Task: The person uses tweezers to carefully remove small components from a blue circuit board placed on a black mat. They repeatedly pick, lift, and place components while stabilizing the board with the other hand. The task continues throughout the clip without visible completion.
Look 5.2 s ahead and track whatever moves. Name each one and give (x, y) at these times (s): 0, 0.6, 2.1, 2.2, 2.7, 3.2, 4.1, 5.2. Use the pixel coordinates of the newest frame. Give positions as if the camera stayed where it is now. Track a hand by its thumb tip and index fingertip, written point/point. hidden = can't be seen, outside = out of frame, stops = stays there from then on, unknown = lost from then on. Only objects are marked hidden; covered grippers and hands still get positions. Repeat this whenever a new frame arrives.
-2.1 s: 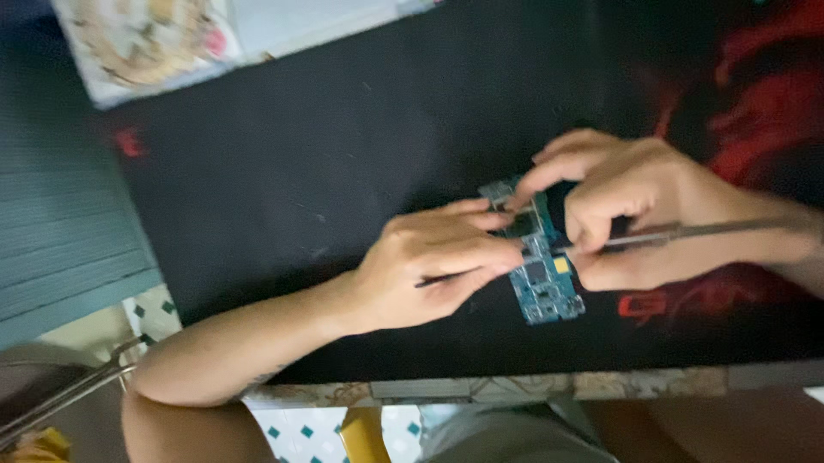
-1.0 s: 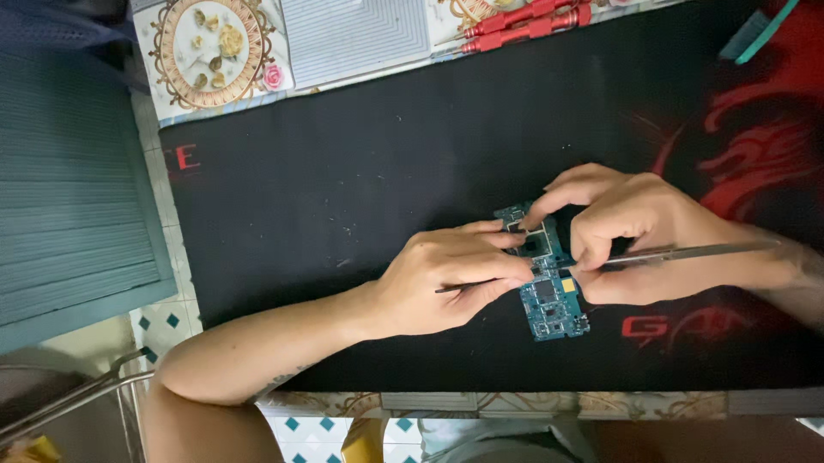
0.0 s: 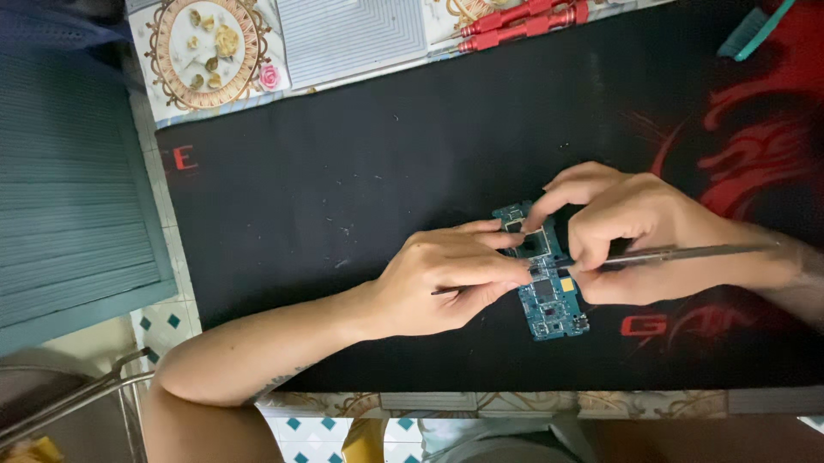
right hand: (563, 278)/(620, 271) (560, 281)/(616, 266) (561, 281)/(609, 274) (558, 278)/(614, 269) (558, 280)/(615, 267) (565, 281)/(616, 271) (559, 276)/(600, 277) (558, 277)/(578, 274)

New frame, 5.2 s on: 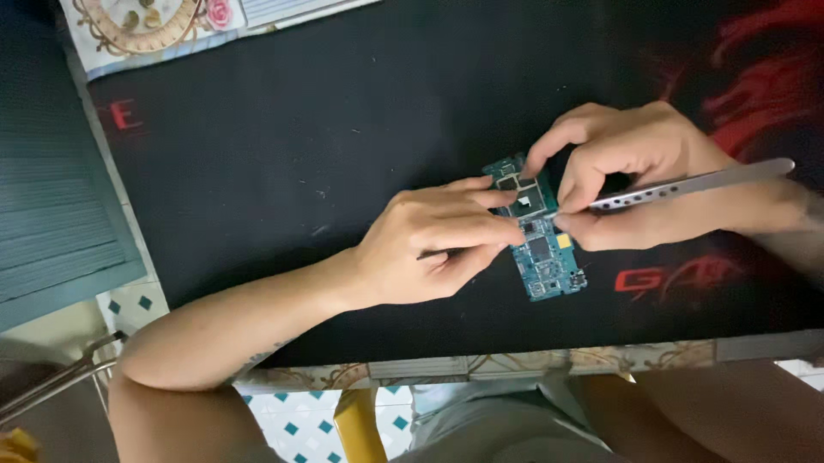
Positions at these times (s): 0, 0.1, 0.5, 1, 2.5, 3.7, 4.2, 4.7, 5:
right hand: (558, 229)/(580, 225) (559, 234)/(596, 225) (566, 233)/(606, 226) (561, 233)/(613, 224) (560, 238)/(608, 231) (550, 232)/(593, 226) (552, 237)/(595, 226) (556, 232)/(601, 219) (553, 235)/(602, 223)

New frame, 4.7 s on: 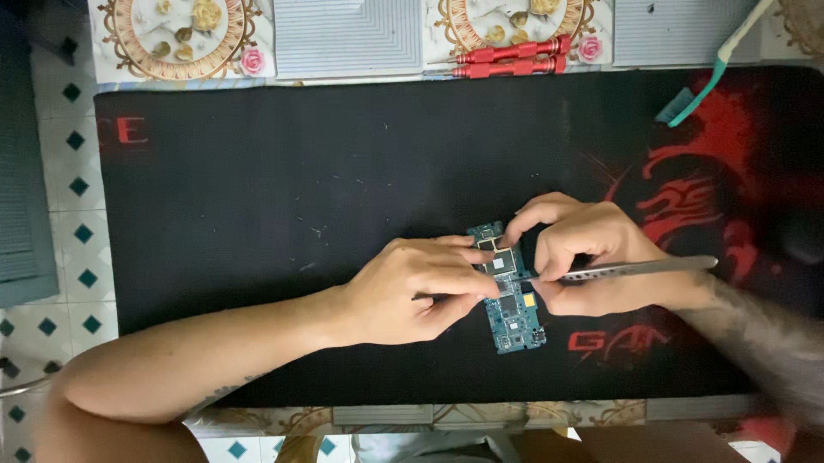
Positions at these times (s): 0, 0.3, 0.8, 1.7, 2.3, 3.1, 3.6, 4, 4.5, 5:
silver perforated tweezers: (618, 270) (617, 270) (622, 264) (606, 249) (595, 236) (598, 230) stops
left hand: (482, 289)/(491, 296) (482, 290)/(493, 298) (483, 288)/(490, 299) (483, 289)/(492, 297) (478, 291)/(495, 300) (491, 303)/(503, 294) (485, 293)/(505, 281) (485, 291)/(508, 281) (490, 292)/(506, 280) (491, 296)/(509, 281)
right hand: (529, 293)/(564, 286) (527, 296)/(565, 289) (533, 289)/(558, 285) (542, 240)/(537, 256) (542, 230)/(534, 233) (553, 209)/(542, 222) (554, 212)/(540, 224) (548, 213)/(542, 220) (546, 213)/(539, 219) (558, 204)/(545, 215)

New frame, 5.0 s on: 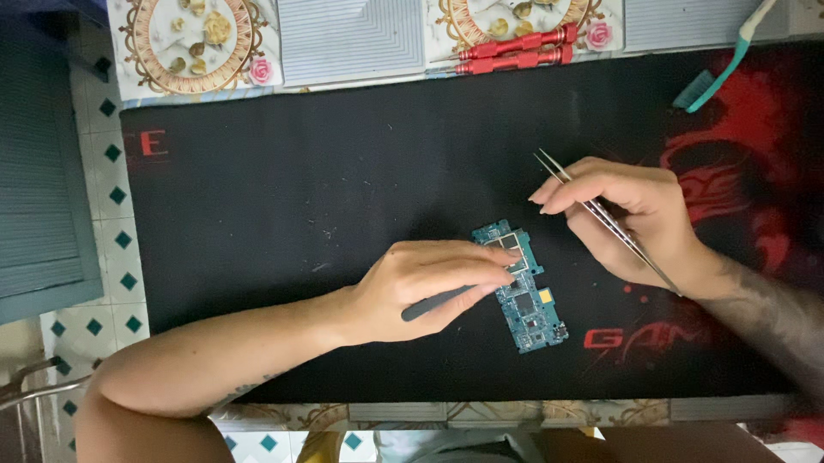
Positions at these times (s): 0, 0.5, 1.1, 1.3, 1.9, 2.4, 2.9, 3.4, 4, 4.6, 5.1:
black tweezers: (443, 298) (430, 299) (461, 275) (462, 275) (466, 287) (462, 277) (463, 278) (464, 282) (438, 291) (454, 288) (442, 297)
left hand: (492, 295)/(509, 280) (483, 279)/(506, 270) (495, 296)/(505, 261) (494, 285)/(505, 265) (503, 309)/(506, 281) (498, 301)/(494, 283) (501, 304)/(497, 283) (502, 306)/(501, 287) (493, 281)/(509, 273) (498, 296)/(507, 281) (485, 287)/(500, 292)

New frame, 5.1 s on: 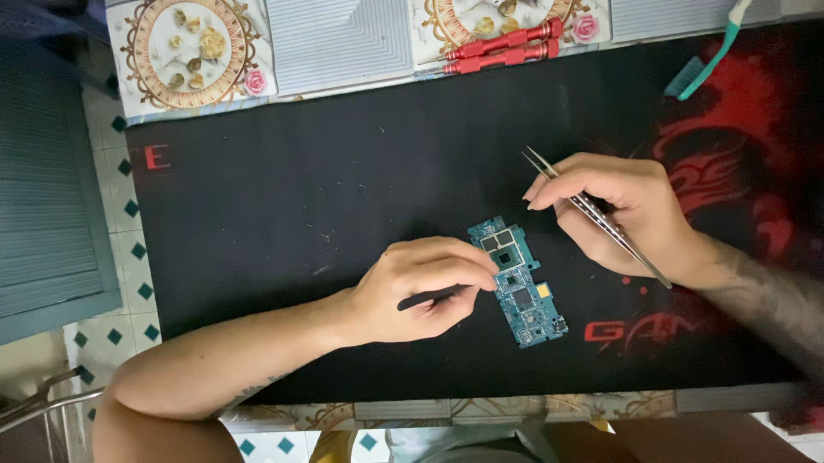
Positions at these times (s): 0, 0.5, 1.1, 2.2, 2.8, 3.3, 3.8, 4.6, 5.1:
silver perforated tweezers: (597, 217) (597, 218) (597, 219) (598, 219) (596, 219) (596, 219) (593, 222) (571, 268) (595, 256)
black tweezers: (435, 295) (444, 284) (441, 283) (457, 211) (440, 194) (449, 209) (418, 198) (500, 273) (492, 254)
left hand: (478, 282)/(492, 288) (460, 278)/(490, 275) (461, 275)/(487, 274) (460, 313)/(494, 262) (495, 321)/(497, 251) (502, 324)/(499, 266) (441, 252)/(500, 246) (477, 280)/(501, 295) (466, 265)/(492, 275)
right hand: (556, 198)/(537, 207) (558, 197)/(537, 206) (558, 198)/(537, 207) (555, 197)/(538, 207) (552, 198)/(537, 209) (555, 200)/(537, 211) (554, 201)/(535, 211) (520, 289)/(515, 257) (515, 255)/(543, 244)

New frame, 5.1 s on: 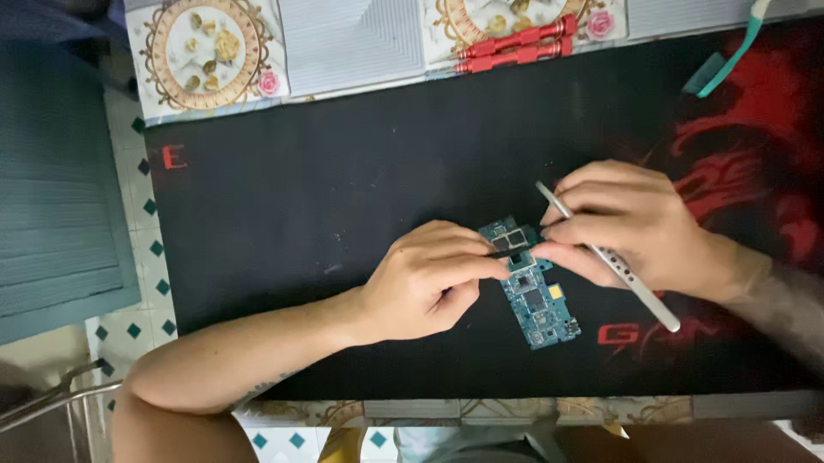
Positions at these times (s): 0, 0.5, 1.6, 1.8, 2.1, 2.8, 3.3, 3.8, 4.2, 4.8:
silver perforated tweezers: (608, 256) (616, 230) (616, 225) (615, 228) (613, 235) (610, 240) (613, 241) (621, 220) (624, 214) (616, 213)
black tweezers: (502, 253) (504, 235) (508, 239) (508, 241) (504, 245) (507, 245) (508, 242) (509, 233) (508, 227) (507, 223)
left hand: (476, 263)/(502, 274) (486, 256)/(503, 256) (494, 265)/(505, 266) (495, 266)/(509, 268) (502, 270)/(513, 266) (501, 275)/(515, 265) (502, 273)/(513, 259) (496, 272)/(511, 254) (493, 268)/(508, 249) (486, 263)/(504, 237)
right hand: (526, 254)/(555, 243) (551, 219)/(553, 216) (549, 220)/(546, 205) (548, 227)/(544, 208) (545, 229)/(545, 219) (542, 236)/(541, 228) (542, 236)/(544, 229) (540, 216)/(562, 204) (550, 201)/(555, 188) (551, 198)/(555, 196)

